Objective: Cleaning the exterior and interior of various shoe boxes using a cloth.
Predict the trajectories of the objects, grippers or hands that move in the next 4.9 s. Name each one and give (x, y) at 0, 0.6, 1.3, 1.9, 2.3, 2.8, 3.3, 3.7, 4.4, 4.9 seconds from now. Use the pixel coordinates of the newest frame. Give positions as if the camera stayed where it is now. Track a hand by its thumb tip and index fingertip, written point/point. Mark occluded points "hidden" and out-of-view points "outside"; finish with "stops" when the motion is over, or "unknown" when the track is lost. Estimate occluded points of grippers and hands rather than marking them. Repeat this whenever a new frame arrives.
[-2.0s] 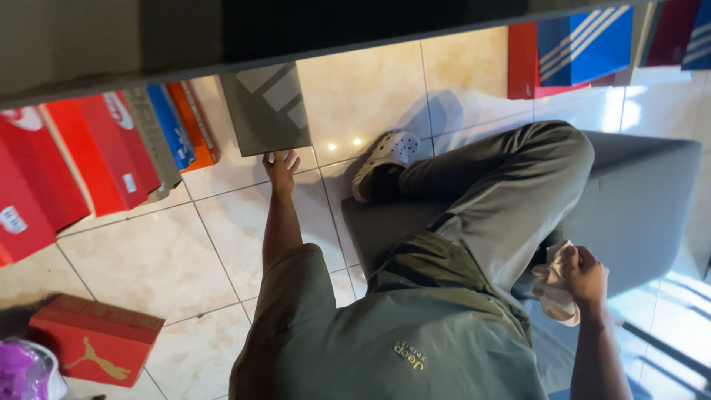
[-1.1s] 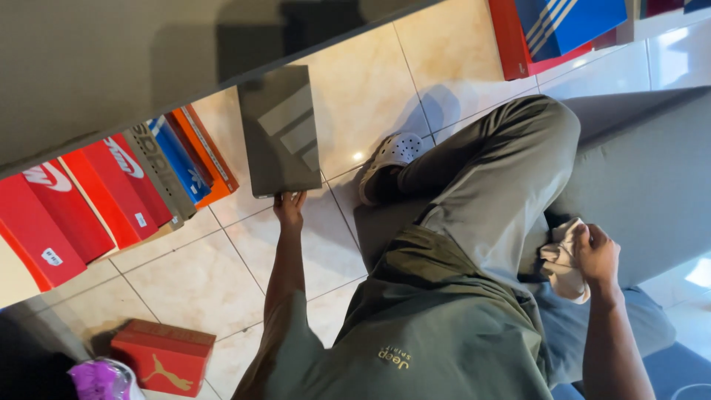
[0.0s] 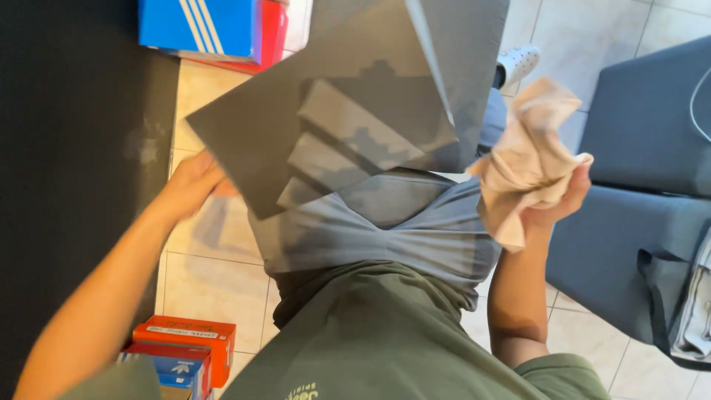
dark gray Adidas shoe box: (333, 120) (409, 106) (413, 108) (384, 99) (393, 97) (390, 99) (383, 102) (389, 94) stops
cream cleaning cloth: (527, 161) (366, 88) (367, 92) (465, 152) (428, 138) (415, 188) (391, 90) (383, 63) (381, 98) (427, 79)
left hand: (233, 172)/(236, 164) (313, 94)/(317, 86) (343, 157)/(317, 125) (363, 128)/(336, 108) (358, 97)/(343, 67) (354, 95)/(341, 66) (317, 132)/(330, 118) (338, 144)/(332, 124) (326, 139)/(333, 123) (322, 140)/(336, 124)
right hand: (552, 157)/(525, 117) (348, 88)/(354, 48) (357, 96)/(355, 57) (466, 110)/(477, 128) (425, 80)/(437, 62) (420, 141)/(429, 119) (376, 59)/(372, 21) (359, 43)/(357, 16) (355, 86)/(357, 50) (382, 54)/(403, 4)

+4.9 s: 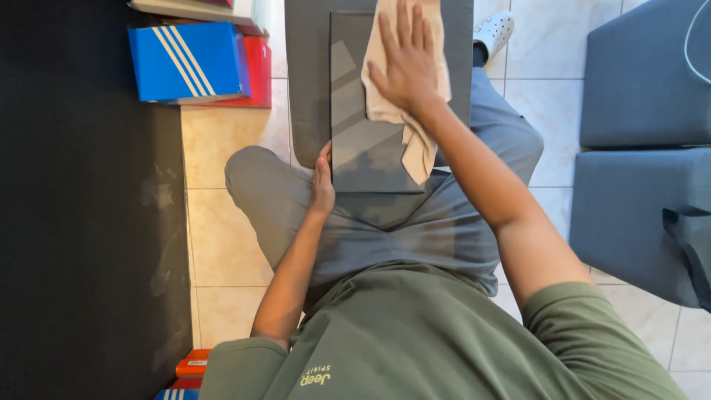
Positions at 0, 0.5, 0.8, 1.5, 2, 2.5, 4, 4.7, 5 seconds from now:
dark gray Adidas shoe box: (379, 102) (378, 101) (381, 98) (385, 94) (377, 100) (383, 131) (392, 129) (365, 116) (366, 116)
cream cleaning cloth: (408, 83) (376, 112) (420, 92) (413, 118) (428, 88) (439, 126) (448, 137) (384, 98) (386, 204)
left hand: (319, 158)/(331, 140) (325, 160)/(330, 145) (327, 160)/(334, 147) (350, 163)/(335, 135) (311, 135)/(300, 120) (323, 113)/(325, 106) (363, 183)/(357, 175) (339, 127)/(313, 95) (338, 125)/(315, 95)
right hand: (361, 68)/(372, 19) (353, 122)/(346, 73) (395, 70)/(416, 26) (378, 122)/(382, 82) (424, 23)/(443, 38) (453, 57)/(457, 76) (434, 85)/(460, 105) (393, 35)/(398, 43) (388, 159)/(402, 149)

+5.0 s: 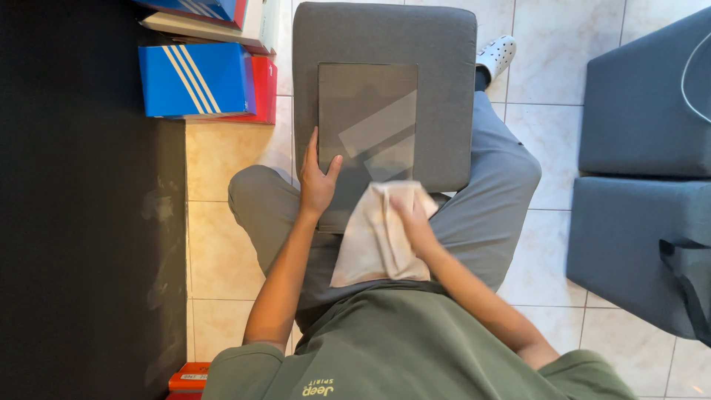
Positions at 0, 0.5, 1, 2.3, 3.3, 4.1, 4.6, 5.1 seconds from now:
dark gray Adidas shoe box: (366, 148) (364, 147) (367, 147) (368, 143) (391, 154) (387, 153) (350, 159) (346, 157)
cream cleaning cloth: (383, 233) (380, 134) (382, 226) (386, 175) (421, 214) (380, 237) (279, 198) (278, 187)
left hand: (338, 157)/(316, 127) (336, 156)/(313, 128) (337, 155)/(316, 128) (324, 150)/(316, 130) (353, 192)/(345, 167) (332, 223)/(339, 180) (261, 235)/(242, 207) (249, 226)/(253, 211)
right hand: (386, 190)/(400, 179) (395, 77)/(411, 55) (395, 177)/(412, 153) (397, 126)/(412, 112) (431, 178)/(431, 167) (401, 218)/(392, 213) (281, 178)/(260, 171) (265, 203)/(256, 168)

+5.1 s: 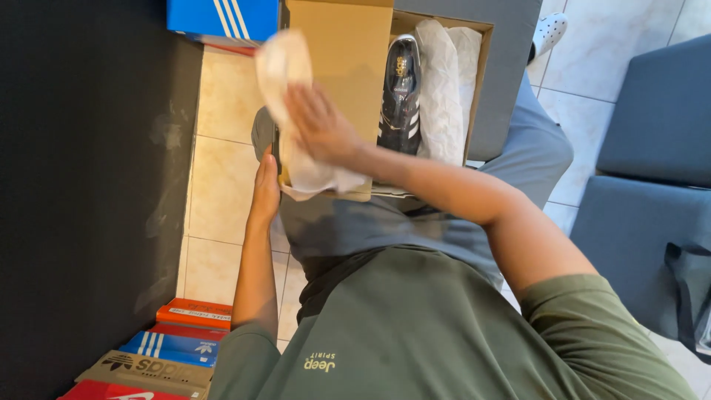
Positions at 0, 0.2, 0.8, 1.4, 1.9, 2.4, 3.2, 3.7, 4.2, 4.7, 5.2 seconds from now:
cream cleaning cloth: (306, 120) (308, 100) (364, 73) (339, 124) (313, 153) (306, 77) (317, 171) (319, 174) (321, 179) (326, 114) (347, 61)
right hand: (290, 135)/(286, 95) (292, 119)/(292, 79) (365, 94)/(350, 57) (342, 134)/(323, 103) (282, 158)/(285, 152) (295, 76)/(282, 74) (301, 177)/(288, 170) (303, 179)/(285, 181) (308, 187)/(288, 179) (299, 118)/(288, 115) (325, 53)/(329, 15)

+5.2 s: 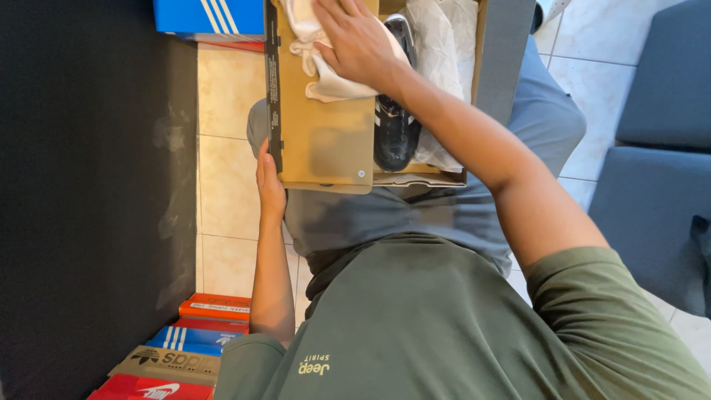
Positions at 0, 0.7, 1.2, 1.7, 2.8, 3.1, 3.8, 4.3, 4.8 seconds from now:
dark gray Adidas shoe box: (373, 87) (374, 90) (395, 95) (439, 93) (431, 89) (434, 89) (441, 95) (426, 64) (396, 48)
cream cleaning cloth: (337, 50) (319, 42) (449, 97) (443, 170) (403, 24) (425, 67) (465, 147) (441, 117) (442, 65)
left hand: (266, 155)/(270, 136) (266, 156)/(273, 139) (289, 167)/(302, 138) (378, 147)/(394, 134) (403, 154)/(418, 144) (403, 146)/(425, 133) (410, 147)/(431, 133) (427, 19)/outside (370, 2)/outside
right hand: (313, 43)/(313, 2) (289, 14)/(310, 18) (494, 71)/(488, 59) (446, 186)/(438, 169) (374, 31)/(368, 12) unknown

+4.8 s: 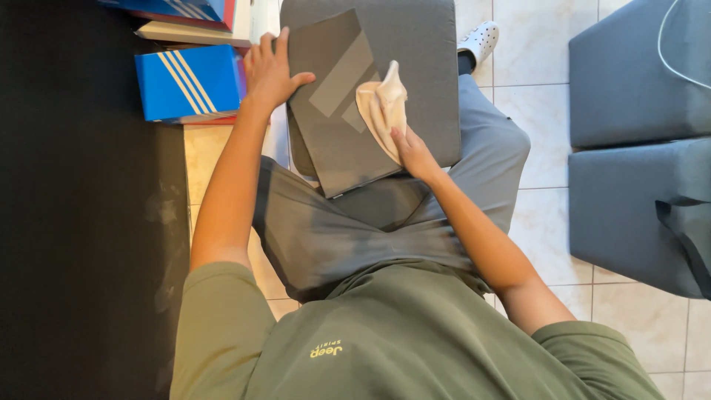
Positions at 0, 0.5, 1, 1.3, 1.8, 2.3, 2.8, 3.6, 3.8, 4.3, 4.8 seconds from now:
dark gray Adidas shoe box: (341, 103) (337, 116) (353, 109) (356, 113) (363, 114) (358, 115) (355, 123) (392, 131) (390, 129) (226, 96) (190, 77)
cream cleaning cloth: (382, 110) (428, 125) (435, 80) (441, 127) (426, 47) (385, 177) (343, 43) (503, 126) (488, 117) (472, 115) (472, 121)
left hand: (314, 72)/(285, 28) (293, 121)/(254, 90) (314, 170)/(293, 136) (310, 123)/(288, 92) (336, 142)/(311, 127) (313, 155)/(315, 142) (307, 165)/(312, 153) (391, 175)/(352, 160) (378, 168)/(347, 156) (216, 137)/(223, 138) (192, 98)/(183, 116)
right hand: (394, 128)/(392, 119) (409, 119)/(411, 127) (426, 102)/(427, 127) (436, 145)/(439, 143) (423, 65)/(429, 63) (380, 213)/(374, 191) (340, 71)/(348, 36) (505, 136)/(507, 126) (492, 130)/(493, 122) (477, 128)/(483, 115) (473, 130)/(483, 115)

